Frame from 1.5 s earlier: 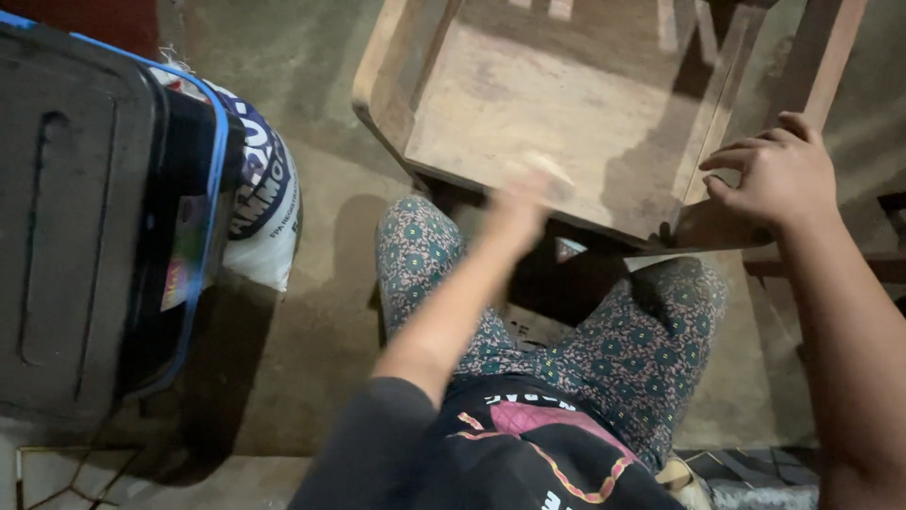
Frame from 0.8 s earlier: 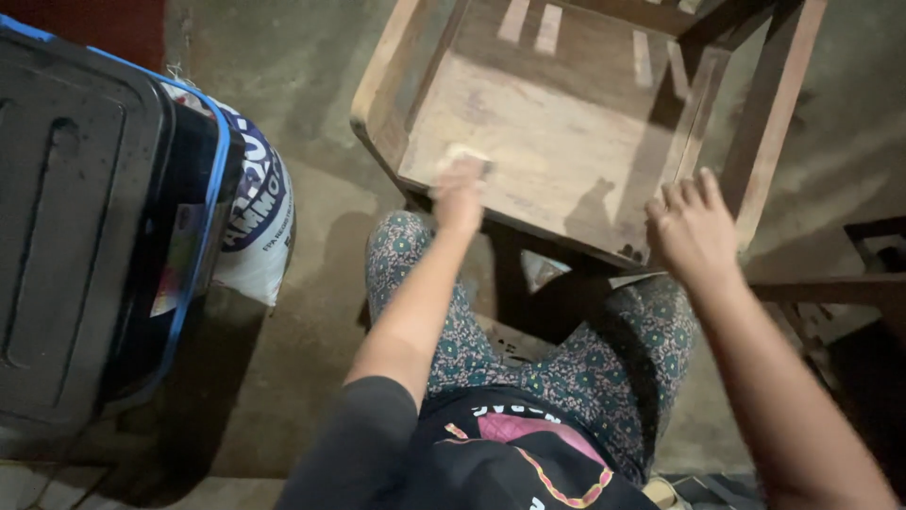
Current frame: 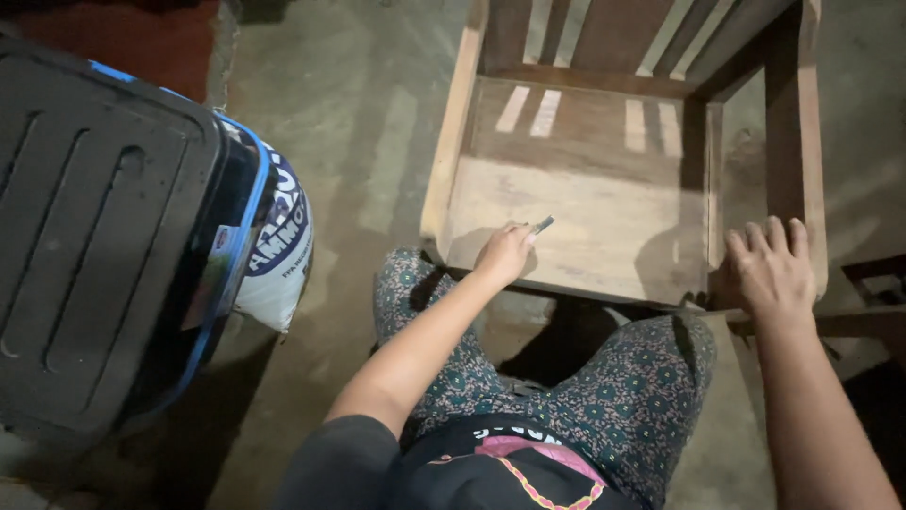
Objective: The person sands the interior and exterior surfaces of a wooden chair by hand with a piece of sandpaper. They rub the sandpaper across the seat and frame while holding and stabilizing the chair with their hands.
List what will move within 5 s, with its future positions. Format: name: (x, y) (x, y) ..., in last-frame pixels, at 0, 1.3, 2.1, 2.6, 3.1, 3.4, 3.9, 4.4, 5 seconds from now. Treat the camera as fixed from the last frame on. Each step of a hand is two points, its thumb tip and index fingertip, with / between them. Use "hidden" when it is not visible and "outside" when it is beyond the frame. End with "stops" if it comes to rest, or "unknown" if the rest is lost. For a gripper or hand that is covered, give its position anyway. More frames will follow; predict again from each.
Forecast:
folded piece of sandpaper: (529, 235) (503, 253) (490, 247) (489, 241) (493, 251) (498, 231) (499, 240) (527, 258) (529, 270)
left hand: (533, 236)/(536, 232) (492, 181)/(481, 184) (487, 185)/(492, 186) (515, 206)/(501, 192) (504, 200)/(493, 189) (497, 196)/(494, 191) (488, 194)/(488, 197) (493, 193)/(493, 189) (488, 194)/(486, 191)
right hand: (734, 256)/(734, 233) (496, 264)/(485, 237) (477, 262)/(471, 235) (472, 269)/(467, 226) (476, 261)/(470, 234) (474, 241)/(469, 223) (487, 259)/(476, 228) (520, 272)/(508, 240) (536, 271)/(524, 269)

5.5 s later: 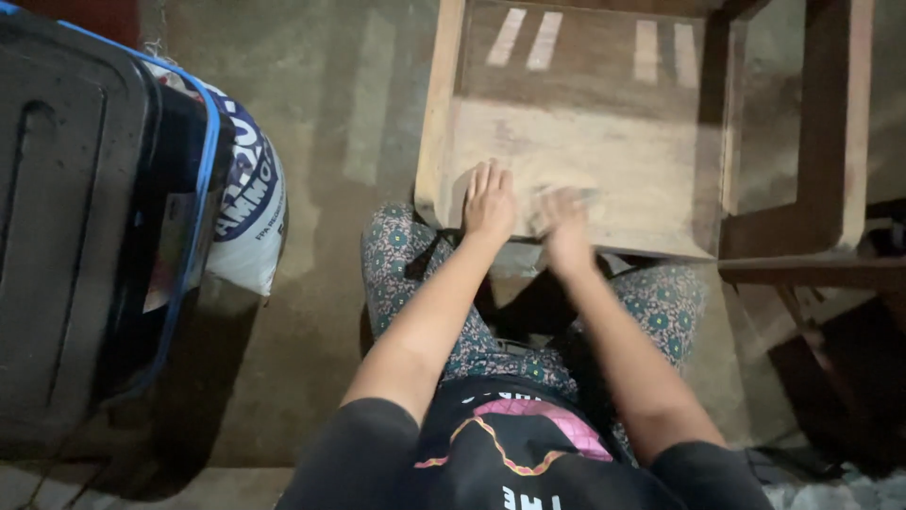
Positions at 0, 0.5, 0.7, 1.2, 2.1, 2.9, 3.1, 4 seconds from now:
folded piece of sandpaper: (563, 208) (552, 174) (636, 169) (602, 157) (521, 146) (643, 94) (521, 109) (700, 134)
left hand: (508, 195)/(507, 175) (503, 187)/(497, 156) stops
right hand: (568, 232)/(559, 196) (548, 198)/(537, 159) (620, 189)/(612, 155) (596, 174)/(588, 153) (523, 170)/(509, 137) (614, 115)/(621, 97) (524, 132)/(518, 115) (641, 145)/(663, 126)

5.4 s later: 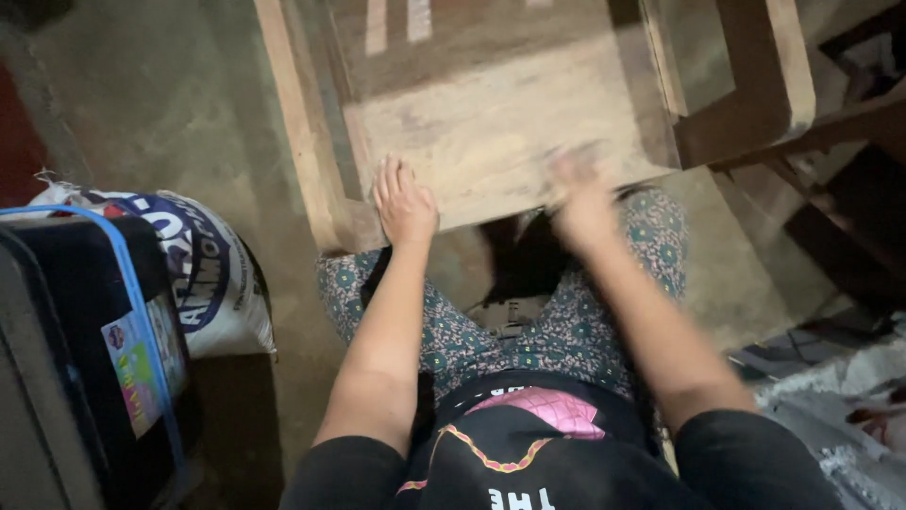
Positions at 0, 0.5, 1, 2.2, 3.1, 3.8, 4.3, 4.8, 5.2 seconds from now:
folded piece of sandpaper: (578, 169) (578, 182) (632, 179) (557, 199) (583, 158) (534, 167) (525, 139) (519, 142) (395, 131)
left hand: (420, 192)/(407, 167) (420, 193)/(407, 166) (506, 205)/(510, 183) (524, 217)/(514, 175) (521, 217)/(507, 155) (543, 211)/(547, 175) (543, 187)/(546, 139) (517, 172)/(528, 139) (414, 153)/(405, 116)
right hand: (564, 194)/(563, 157) (572, 204)/(564, 163) (603, 201)/(599, 158) (567, 209)/(548, 177) (577, 182)/(562, 139) (587, 159)/(603, 107) (589, 135)/(612, 97) (563, 142)/(577, 104) (562, 143)/(577, 107)

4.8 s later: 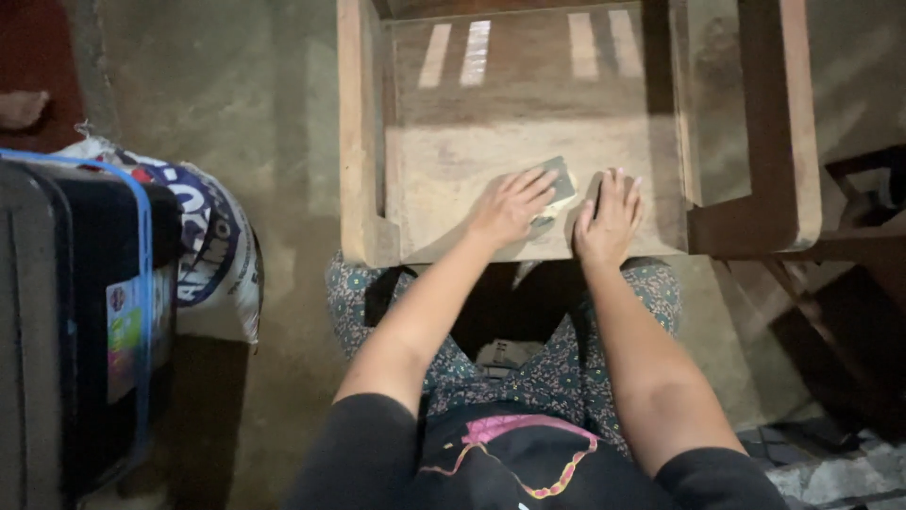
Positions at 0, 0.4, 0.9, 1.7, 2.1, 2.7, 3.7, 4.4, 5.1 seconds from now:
folded piece of sandpaper: (546, 188) (432, 152) (420, 155) (482, 229) (531, 242) (419, 180) (427, 136) (460, 126) (502, 124)
left hand: (539, 216)/(556, 188) (445, 177)/(445, 141) (463, 187)/(447, 152) (493, 256)/(503, 228) (513, 262)/(518, 235) (449, 210)/(441, 174) (449, 150)/(432, 124) (466, 162)/(460, 133) (502, 152)/(506, 128)
right hand: (589, 198)/(609, 167) (587, 199)/(608, 169) (595, 206)/(610, 168) (593, 205)/(607, 168) (584, 205)/(599, 170) (538, 210)/(543, 176) (536, 213)/(530, 175) (508, 206)/(511, 170) (510, 204)/(522, 163)

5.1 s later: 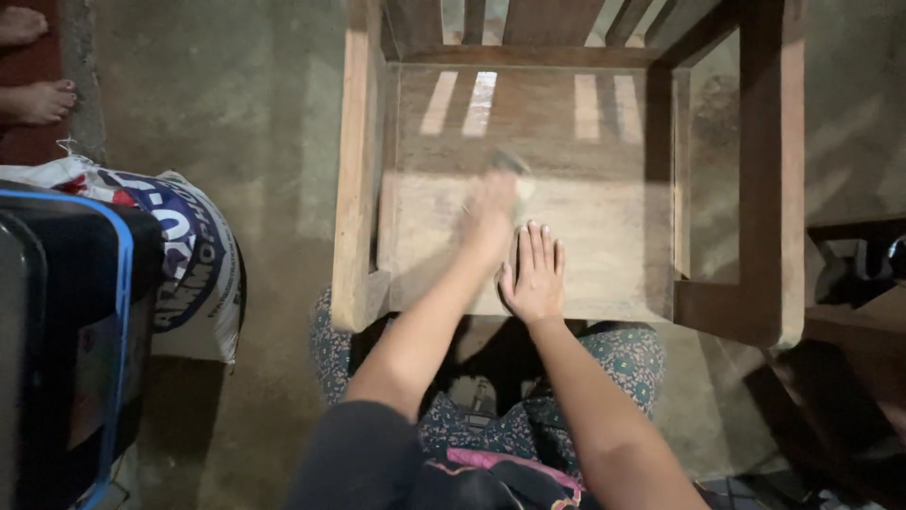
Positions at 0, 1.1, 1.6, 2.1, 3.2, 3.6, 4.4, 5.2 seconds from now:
folded piece of sandpaper: (503, 181) (471, 258) (469, 273) (451, 263) (433, 271) (434, 264) (421, 240) (465, 308)
left hand: (501, 209)/(506, 186) (474, 269)/(481, 235) (475, 292)/(482, 255) (460, 281)/(461, 243) (442, 294)/(440, 256) (448, 287)/(442, 248) (437, 263)/(430, 230) (459, 331)/(477, 296)
right hand: (505, 266)/(520, 229) (505, 265)/(518, 227) (507, 264)/(520, 228) (507, 263)/(517, 226) (506, 265)/(517, 228) (504, 265)/(516, 229) (502, 275)/(511, 241) (513, 286)/(514, 250)

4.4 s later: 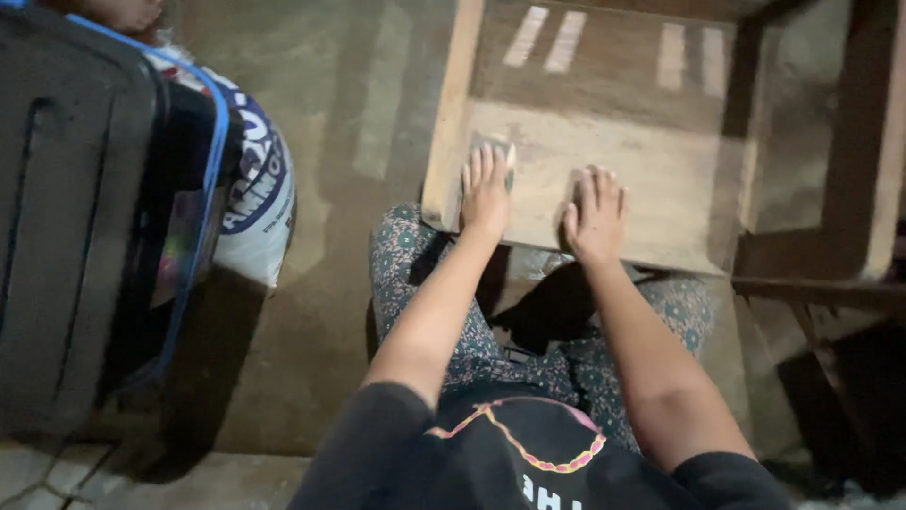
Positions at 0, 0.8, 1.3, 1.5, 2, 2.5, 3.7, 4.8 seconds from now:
folded piece of sandpaper: (491, 163) (527, 230) (534, 230) (517, 159) (525, 182) (522, 216) (485, 127) (582, 219)
left hand: (503, 188)/(501, 153) (518, 253)/(541, 220) (530, 246)/(549, 218) (518, 189)/(530, 155) (521, 208)/(540, 172) (517, 230)/(532, 202) (496, 153)/(489, 122) (520, 203)/(519, 179)
right hand: (568, 204)/(583, 170) (577, 216)/(585, 179) (575, 219)/(584, 180) (575, 218)/(583, 180) (578, 218)/(584, 189) (577, 218)/(583, 186) (575, 222)/(580, 189) (584, 221)/(593, 231)

